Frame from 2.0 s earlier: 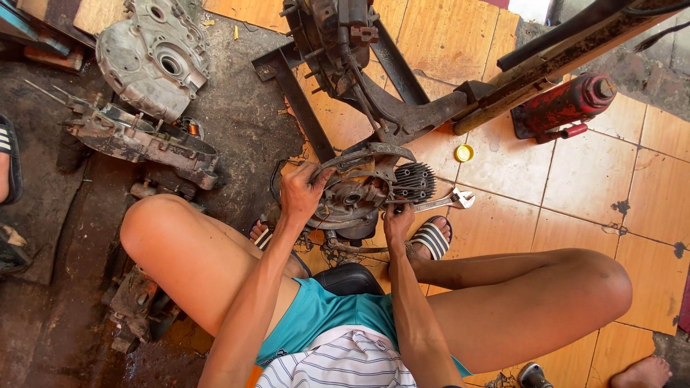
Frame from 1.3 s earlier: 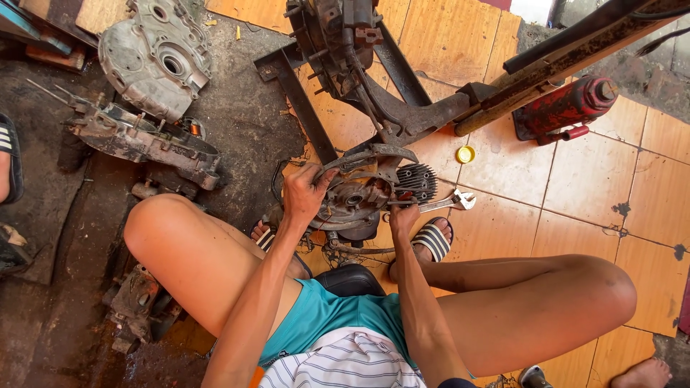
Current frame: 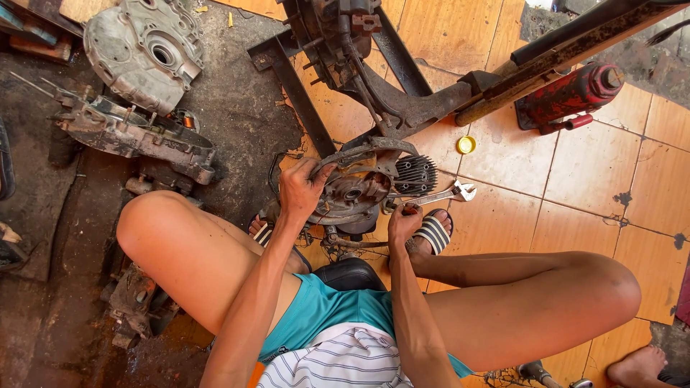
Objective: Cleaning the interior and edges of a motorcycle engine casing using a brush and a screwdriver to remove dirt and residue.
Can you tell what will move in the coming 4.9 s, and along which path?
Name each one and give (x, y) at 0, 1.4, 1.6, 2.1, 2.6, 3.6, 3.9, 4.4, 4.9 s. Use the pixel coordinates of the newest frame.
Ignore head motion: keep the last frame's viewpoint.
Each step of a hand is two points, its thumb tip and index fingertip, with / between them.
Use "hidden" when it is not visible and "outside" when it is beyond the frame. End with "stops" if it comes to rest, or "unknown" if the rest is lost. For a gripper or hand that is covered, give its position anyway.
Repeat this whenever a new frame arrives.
brush with yellow and orange handle: (408, 208) (406, 237) (382, 221) (364, 217) (356, 222) (381, 212) (377, 206) (378, 207) (357, 222)
left hand: (335, 162)/(323, 174) (337, 163)/(326, 172) (337, 161)/(327, 171) (334, 158)/(321, 176) (333, 152)/(322, 170) (332, 148)/(319, 168) (339, 157)/(320, 173) stops
right hand: (403, 206)/(410, 206) (414, 239)/(411, 235) (377, 218)/(381, 222) (359, 212)/(364, 218) (352, 215)/(355, 222) (376, 208)/(378, 213) (371, 196)/(373, 205) (375, 196)/(376, 205) (351, 214)/(356, 219)

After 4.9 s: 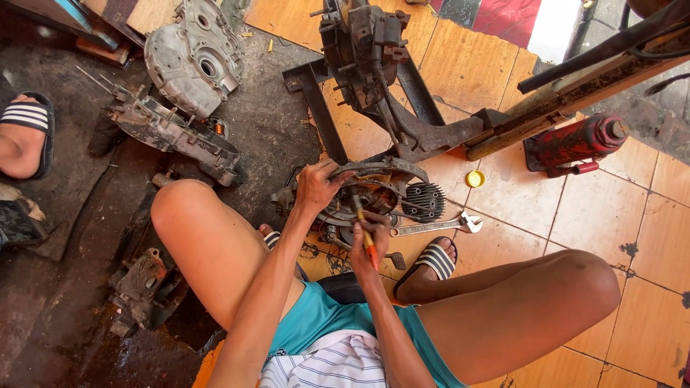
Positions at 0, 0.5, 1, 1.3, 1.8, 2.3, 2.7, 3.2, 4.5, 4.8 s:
brush with yellow and orange handle: (364, 230) (351, 221) (346, 234) (352, 231) (351, 240) (351, 240) (366, 239) (363, 240) (357, 238) (346, 241)
right hand: (359, 221)/(363, 227) (345, 212)/(349, 217) (340, 223)/(342, 228) (344, 223)/(348, 229) (345, 231)/(349, 236) (345, 234)/(347, 236) (361, 233)/(364, 238) (360, 231)/(361, 237) (353, 232)/(354, 236) (340, 236)/(343, 240)

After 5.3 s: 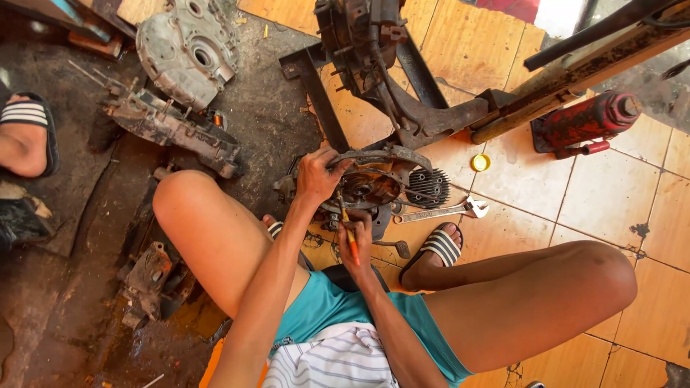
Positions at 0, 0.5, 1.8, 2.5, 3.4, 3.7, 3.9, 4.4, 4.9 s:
brush with yellow and orange handle: (348, 228) (354, 227) (354, 237) (361, 236) (371, 230) (361, 235) (380, 228) (386, 224) (386, 220)
right hand: (342, 224)/(348, 229) (348, 222)/(353, 228) (349, 228)/(352, 229) (358, 226)/(358, 228) (366, 222)/(367, 227) (355, 227)/(356, 230) (376, 219)/(379, 226) (383, 214)/(386, 223) (382, 211)/(385, 218)

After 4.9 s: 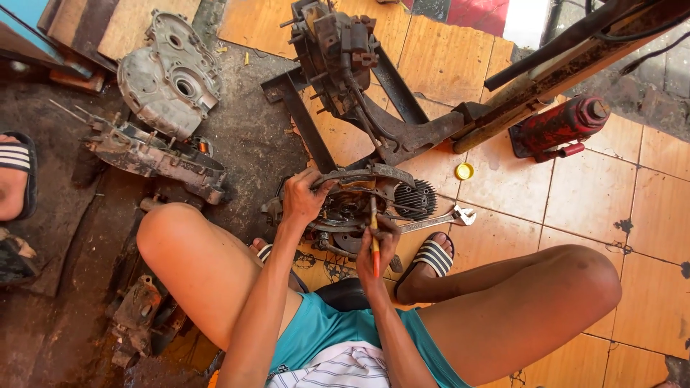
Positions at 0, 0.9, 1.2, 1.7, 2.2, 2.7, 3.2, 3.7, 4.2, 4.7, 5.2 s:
right hand: (369, 228)/(373, 235) (367, 230)/(369, 234) (363, 234)/(364, 238) (364, 238)/(363, 240) (365, 240)/(366, 242) (368, 235)/(369, 239) (367, 233)/(368, 238) (369, 236)/(367, 241) (357, 239)/(359, 244) (364, 243)/(364, 246) (370, 243)/(370, 246)

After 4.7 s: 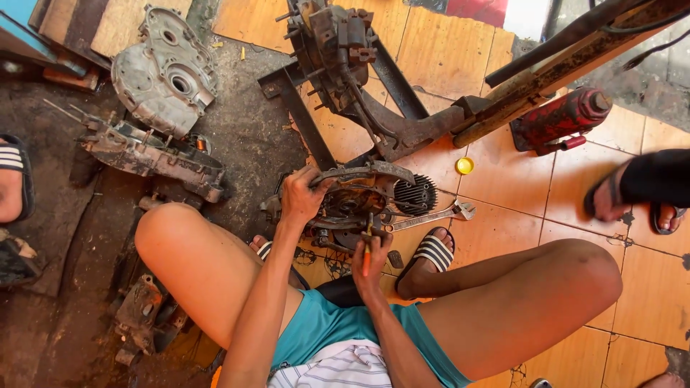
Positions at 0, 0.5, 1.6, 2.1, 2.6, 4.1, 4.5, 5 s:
brush with yellow and orange handle: (368, 244) (373, 247) (357, 252) (344, 256) (332, 243) (323, 241) (315, 244) (317, 244)
left hand: (337, 173)/(321, 183) (336, 172)/(321, 183) (337, 176)/(322, 181) (337, 176)/(322, 181) (333, 170)/(326, 182) (335, 173)/(332, 173) stops
right hand: (363, 240)/(363, 242) (369, 240)/(369, 243) (351, 241)/(349, 239) (339, 243)/(339, 248) (324, 240)/(327, 241) (315, 238)/(318, 242) (306, 237)/(308, 240) (311, 239)/(312, 243)

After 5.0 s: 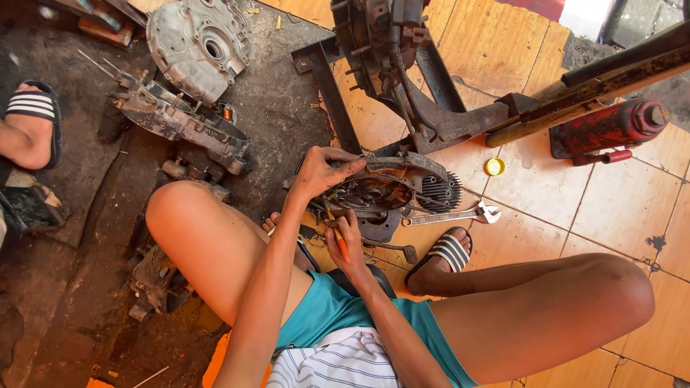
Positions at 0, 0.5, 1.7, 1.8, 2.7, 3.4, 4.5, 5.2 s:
brush with yellow and orange handle: (336, 232) (333, 246) (368, 243) (368, 242) (385, 238) (396, 236) (387, 234) (394, 237)
left hand: (366, 162)/(362, 159) (368, 166)/(360, 162) (370, 158)/(348, 169) (370, 157)/(349, 168) (371, 160)/(348, 172) (371, 162)/(343, 175) (372, 161)/(347, 173) (374, 163)/(349, 170)
right hand: (331, 225)/(331, 230) (326, 233)/(327, 237) (362, 226)/(360, 233) (362, 228)/(359, 232) (374, 219)/(372, 224) (387, 220)/(386, 217) (382, 223)/(380, 219) (391, 219)/(390, 214)

